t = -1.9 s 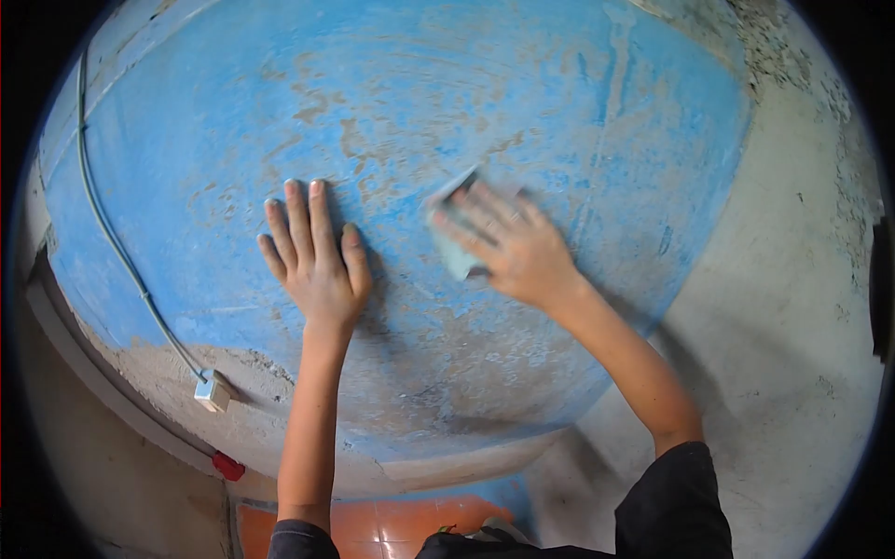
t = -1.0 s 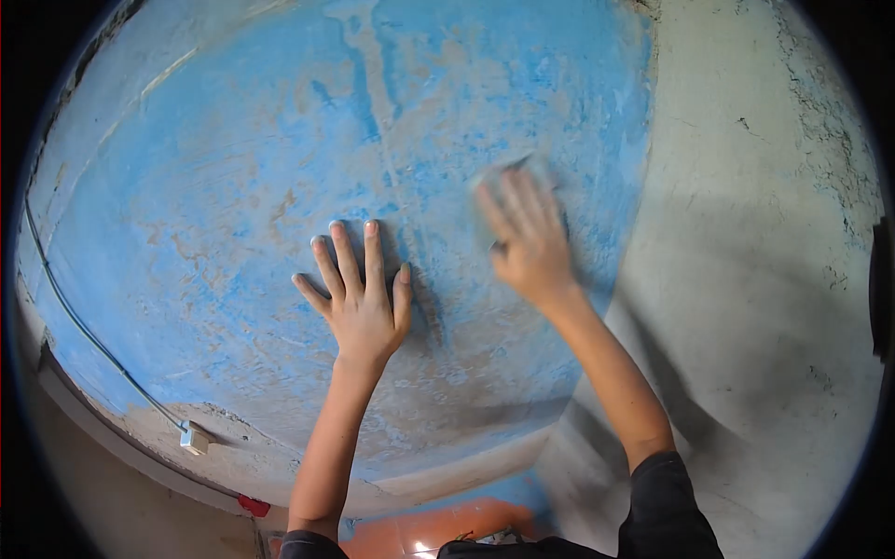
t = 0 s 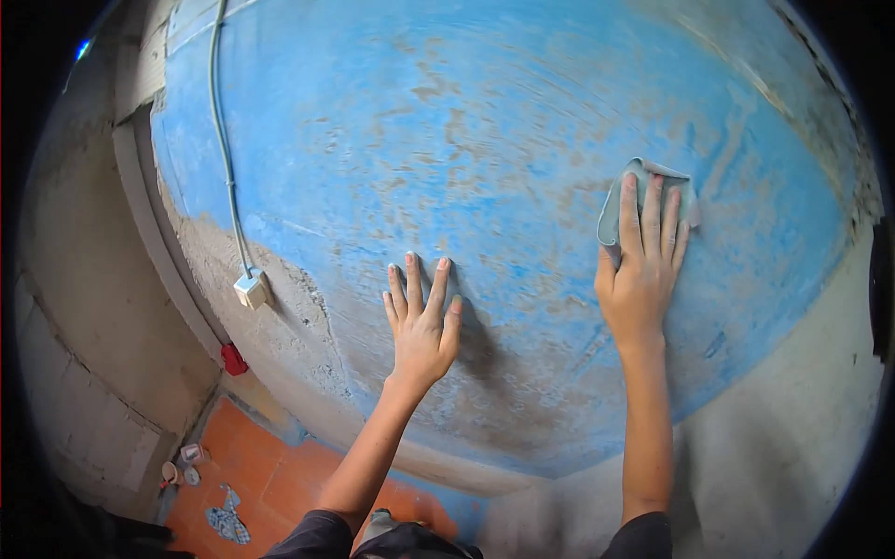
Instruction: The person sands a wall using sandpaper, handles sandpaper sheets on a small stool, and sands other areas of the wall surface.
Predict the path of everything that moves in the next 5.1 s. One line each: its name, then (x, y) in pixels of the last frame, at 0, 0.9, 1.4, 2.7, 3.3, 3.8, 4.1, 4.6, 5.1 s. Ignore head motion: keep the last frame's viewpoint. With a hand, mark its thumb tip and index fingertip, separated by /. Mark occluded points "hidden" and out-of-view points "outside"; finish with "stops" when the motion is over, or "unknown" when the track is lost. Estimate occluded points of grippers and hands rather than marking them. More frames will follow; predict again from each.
folded sandpaper sheet with pale green backing: (647, 204) (443, 181) (496, 265) (705, 359) (650, 353) (587, 302) (497, 316) (430, 280) (539, 272)
left hand: (456, 304)/(442, 263) (373, 299)/(358, 264) (371, 299)/(358, 263) (603, 379)/(589, 322) (575, 378)/(569, 329) (477, 351)/(452, 305) (420, 334)/(398, 293) (360, 305)/(344, 269) (408, 309)/(380, 264)
right hand: (595, 246)/(616, 187) (415, 225)/(406, 155) (449, 278)/(473, 231) (672, 352)/(711, 340) (609, 360)/(650, 329) (536, 319)/(579, 275) (454, 327)/(490, 288) (403, 308)/(404, 257) (499, 279)/(529, 232)

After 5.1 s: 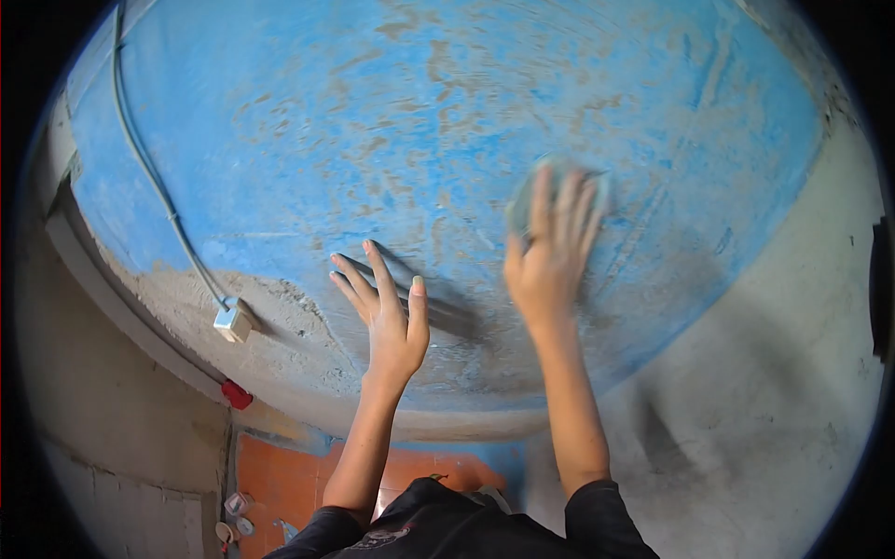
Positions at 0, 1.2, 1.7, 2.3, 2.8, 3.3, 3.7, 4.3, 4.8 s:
folded sandpaper sheet with pale green backing: (558, 204) (669, 271) (738, 229) (642, 239) (515, 239) (406, 219) (369, 272) (440, 165) (554, 206)
left hand: (421, 284)/(373, 244) (633, 270)/(621, 224) (643, 266)/(639, 228) (547, 271)/(520, 237) (450, 283)/(428, 248) (350, 293)/(325, 263) (347, 297)/(324, 267) (350, 297)/(326, 265) (431, 287)/(391, 245)
right hand: (512, 222)/(541, 164) (639, 276)/(669, 250) (705, 232)/(738, 205) (607, 262)/(626, 216) (510, 268)/(488, 222) (408, 259)/(372, 212) (382, 289)/(346, 256) (426, 213)/(390, 157) (498, 221)/(540, 170)

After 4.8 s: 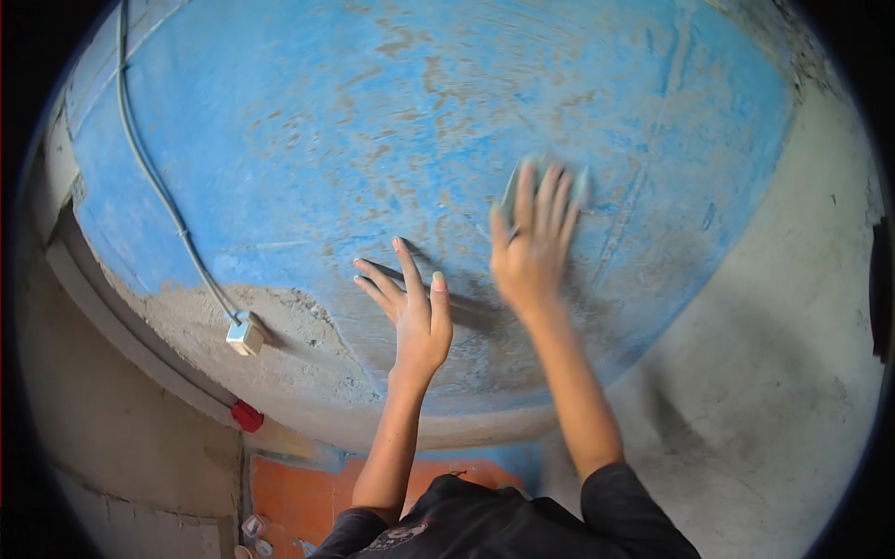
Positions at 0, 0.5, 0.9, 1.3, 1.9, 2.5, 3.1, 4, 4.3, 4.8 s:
folded sandpaper sheet with pale green backing: (544, 196) (566, 246) (628, 247) (723, 236) (707, 215) (631, 180) (497, 152) (535, 153) (593, 188) (547, 240)
left hand: (439, 280)/(398, 245) (535, 266)/(504, 223) (589, 265)/(567, 221) (616, 274)/(597, 231) (623, 280)/(610, 242) (522, 267)/(489, 230) unknown
right hand: (495, 214)/(529, 165) (542, 260)/(545, 223) (615, 268)/(612, 237) (699, 235)/(723, 218) (681, 223)/(699, 193) (614, 216)/(608, 174) (487, 199)/(470, 139) (485, 202)/(491, 143) (544, 211)/(572, 161) (544, 270)/(545, 216)

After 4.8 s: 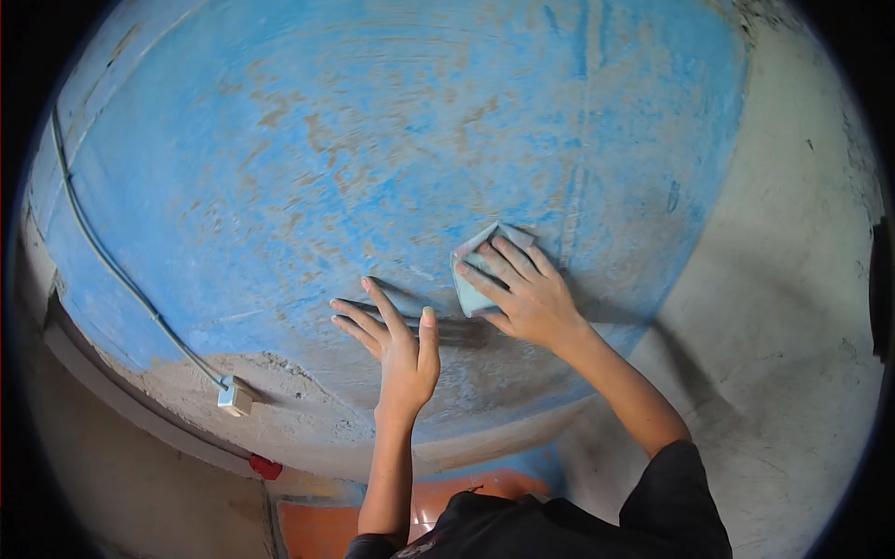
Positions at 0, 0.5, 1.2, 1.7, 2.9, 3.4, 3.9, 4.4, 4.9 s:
folded sandpaper sheet with pale green backing: (489, 266) (652, 199) (641, 236) (664, 170) (366, 198) (439, 216) (501, 261) (642, 223) (682, 215)
left hand: (428, 314)/(365, 284) (546, 282)/(491, 240) (600, 264)/(566, 222) (541, 273)/(499, 238) (319, 342)/(282, 318) (334, 335)/(287, 312) (418, 316)/(363, 281) (547, 281)/(502, 237) (599, 274)/(559, 232)
right hand: (494, 295)/(479, 242) (608, 229)/(616, 189) (622, 258)/(621, 227) (626, 206)/(634, 164) (386, 233)/(328, 209) (428, 239)/(403, 201) (489, 291)/(481, 253) (603, 245)/(608, 209) (643, 242)/(658, 206)

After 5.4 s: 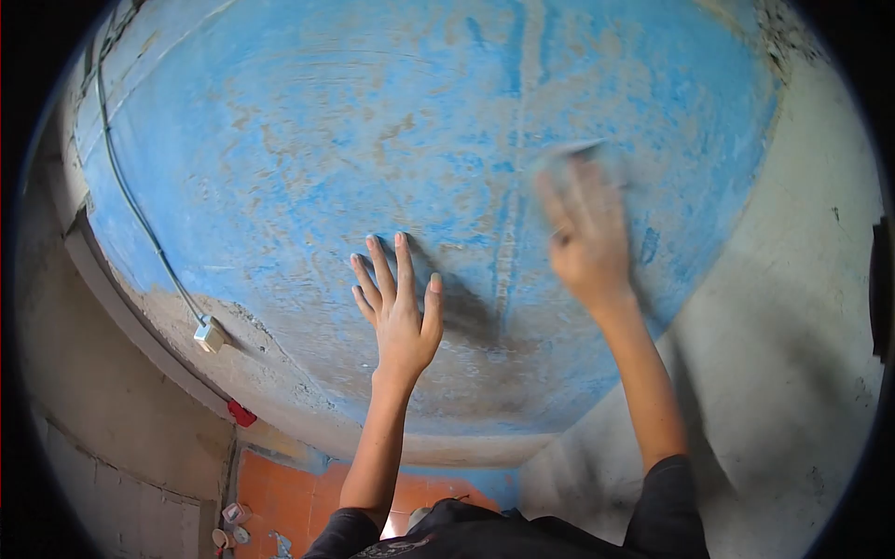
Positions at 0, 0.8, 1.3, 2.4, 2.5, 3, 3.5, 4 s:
folded sandpaper sheet with pale green backing: (578, 182) (319, 225) (281, 243) (311, 254) (379, 293) (385, 304) (294, 279) (217, 262)
left hand: (436, 281)/(400, 239) (294, 294)/(272, 264) (272, 298)/(252, 265) (351, 248)/(286, 242) (409, 305)/(355, 283) (415, 308)/(368, 287) (324, 283)/(278, 267) (252, 264)/(214, 256)
right hand: (560, 222)/(539, 173) (358, 234)/(298, 211) (308, 249)/(268, 227) (465, 250)/(450, 232) (466, 250)/(450, 233) (464, 252)/(449, 234) (388, 262)/(374, 241) (340, 269)/(328, 248)

